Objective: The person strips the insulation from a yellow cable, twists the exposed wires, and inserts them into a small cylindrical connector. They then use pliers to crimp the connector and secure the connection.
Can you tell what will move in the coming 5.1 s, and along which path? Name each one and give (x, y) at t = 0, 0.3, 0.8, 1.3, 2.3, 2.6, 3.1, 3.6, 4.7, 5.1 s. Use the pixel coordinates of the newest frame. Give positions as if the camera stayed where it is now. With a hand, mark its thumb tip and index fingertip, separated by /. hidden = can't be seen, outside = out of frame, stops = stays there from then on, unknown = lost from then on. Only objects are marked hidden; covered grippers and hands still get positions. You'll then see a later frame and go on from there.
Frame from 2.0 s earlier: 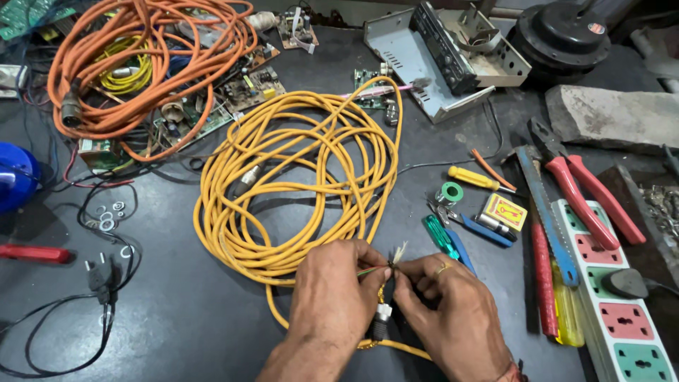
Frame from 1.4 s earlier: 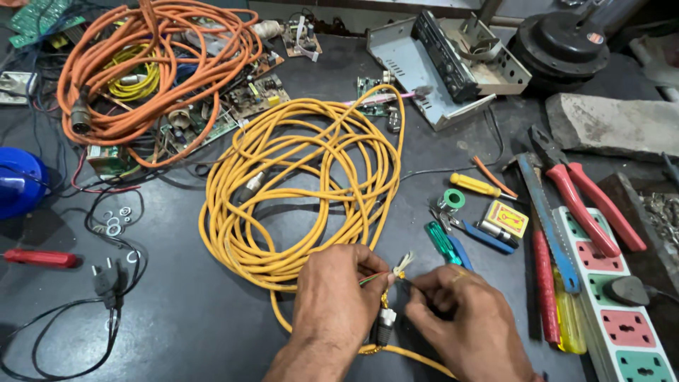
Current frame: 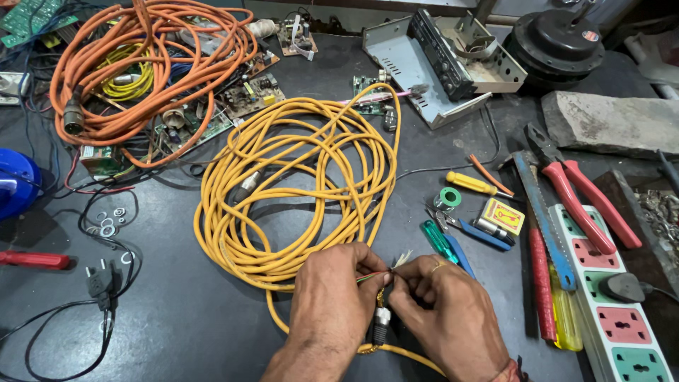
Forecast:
razor blade: (390, 278) (405, 278) (398, 278) (396, 272) (405, 281) (397, 273) hidden hidden (443, 258) (443, 258)
left hand: (385, 280)/(377, 266) (386, 279)/(378, 266) (385, 278)/(378, 265) (385, 277)/(377, 266) (385, 279)/(378, 269) (387, 277)/(379, 266) (389, 279)/(381, 270) (396, 272)/(387, 268) (410, 261)/(415, 267) (422, 253)/(419, 256)
right hand: (390, 287)/(400, 273) (402, 292)/(411, 282) (396, 290)/(410, 285) (391, 283)/(403, 277) (402, 290)/(414, 286) (394, 287)/(407, 283) (439, 270)/(454, 239) (418, 280)/(412, 266) (424, 279)/(414, 244) (439, 265)/(429, 266)

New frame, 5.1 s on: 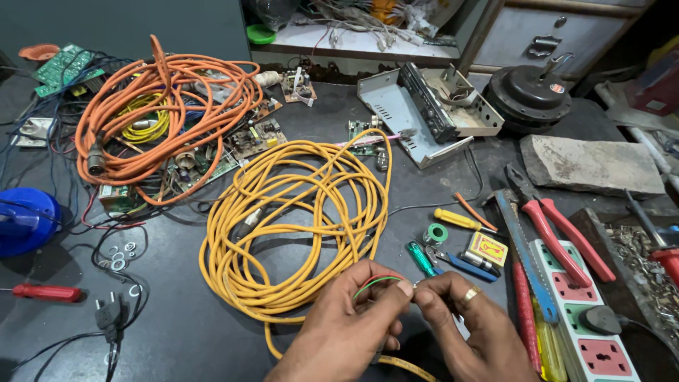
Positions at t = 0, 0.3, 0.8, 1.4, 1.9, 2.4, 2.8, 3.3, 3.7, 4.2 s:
red-handled pliers: (547, 220) (547, 220) (547, 220) (547, 220) (547, 220) (547, 220) (547, 220) (563, 203) (469, 316) (489, 319)
left hand: (408, 289)/(406, 291) (418, 299)/(413, 300) (405, 287)/(407, 303) (427, 297)/(426, 289) (431, 306)/(437, 290) (429, 296)/(428, 291) (409, 285)/(408, 286) (397, 273)/(398, 277) (388, 266)/(395, 274) (380, 255)/(388, 264)
right hand: (425, 300)/(416, 300) (437, 283)/(441, 320) (428, 301)/(412, 278) (445, 289)/(436, 279) (443, 291)/(441, 285) (448, 274)/(440, 314) (514, 236)/(524, 229) (550, 210)/(566, 212) (495, 312)/(486, 301) (469, 318)/(469, 274)

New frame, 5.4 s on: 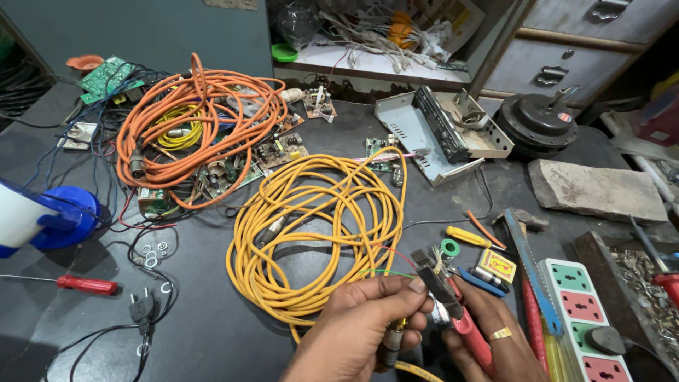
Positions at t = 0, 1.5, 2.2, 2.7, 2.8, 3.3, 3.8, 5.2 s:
coiled yellow cable: (315, 241) (318, 240) (313, 242) (328, 240) (329, 240) (325, 240) (323, 242) (332, 243)
red-handled pliers: (458, 316) (524, 276) (512, 275) stops
left hand: (417, 289)/(422, 297) (412, 283)/(418, 290) (410, 299)/(413, 291) (442, 316)/(430, 269) (435, 317)/(419, 264) (425, 304)/(413, 245) (420, 316)/(417, 293) (421, 298)/(423, 310)
right hand: (449, 335)/(457, 277) (501, 291)/(515, 283) (457, 298)/(439, 282) (463, 300)/(444, 290) (459, 302)/(445, 286) (444, 311)/(433, 300) (438, 314)/(422, 302) (441, 341)/(437, 297)

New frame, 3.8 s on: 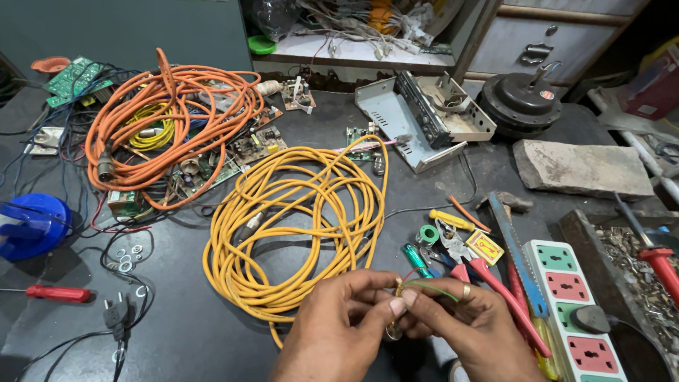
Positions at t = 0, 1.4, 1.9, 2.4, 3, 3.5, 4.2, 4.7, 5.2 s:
red-handled pliers: (476, 271) (476, 271) (473, 275) (477, 277) (493, 241) stops
left hand: (397, 305)/(395, 282) (398, 287)/(402, 299) (379, 282)/(368, 290) (389, 285)/(374, 285) (384, 310)/(375, 304) (382, 307)/(376, 300) (377, 314)/(373, 307) (371, 325)/(356, 305) (404, 306)/(394, 261)
right hand: (418, 302)/(403, 291) (419, 329)/(415, 285) (472, 276)/(474, 272) (474, 304)/(498, 265) (482, 267)/(509, 243) (480, 270)/(484, 240) (466, 274)/(474, 253) (455, 272)/(434, 260) (450, 270)/(433, 269)

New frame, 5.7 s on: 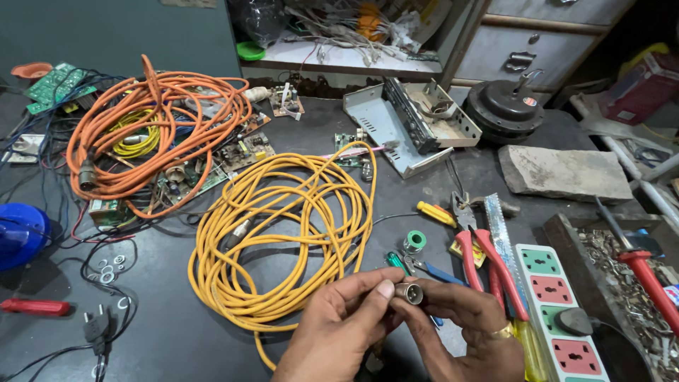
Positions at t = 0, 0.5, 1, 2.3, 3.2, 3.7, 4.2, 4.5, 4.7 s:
small cylindrical metal connector: (408, 293) (402, 292) (415, 280) (416, 283) (409, 288) (414, 285) (417, 284) stops
left hand: (384, 290)/(399, 280) (384, 286)/(399, 274) (397, 302)/(398, 269) (405, 296)/(405, 267) (403, 301)/(393, 289) (392, 290)/(403, 281) (398, 289)/(401, 289) (404, 297)/(398, 298) (404, 298)/(398, 294)
right hand: (406, 308)/(434, 288) (397, 310)/(412, 296) (428, 297)/(425, 278) (445, 278)/(428, 276) (431, 285)/(412, 278) (427, 293)/(427, 281) (440, 284)/(432, 278) (441, 283)/(432, 278) (446, 281)/(434, 278)

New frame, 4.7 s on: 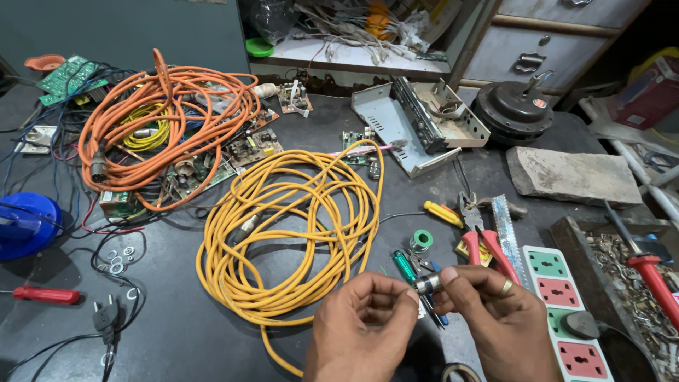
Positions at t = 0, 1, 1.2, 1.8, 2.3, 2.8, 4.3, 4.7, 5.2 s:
small cylindrical metal connector: (429, 284) (418, 299) (415, 299) (424, 295) (426, 289) (445, 274) (449, 279) (447, 280) (442, 283)
left hand: (413, 296)/(406, 292) (396, 291)/(414, 292) (394, 287)/(411, 290) (388, 286)/(410, 288) (393, 290)/(415, 289) (435, 309)/(423, 296) (437, 300)/(430, 304) (432, 299)/(426, 281) (427, 296)/(424, 281)
right hand: (454, 281)/(442, 278) (433, 300)/(438, 293) (421, 312)/(427, 297) (427, 311)/(451, 281) (436, 299)/(446, 270) (463, 272)/(464, 264) (472, 269)/(468, 266) (470, 270)/(464, 267) (465, 273)/(460, 268)

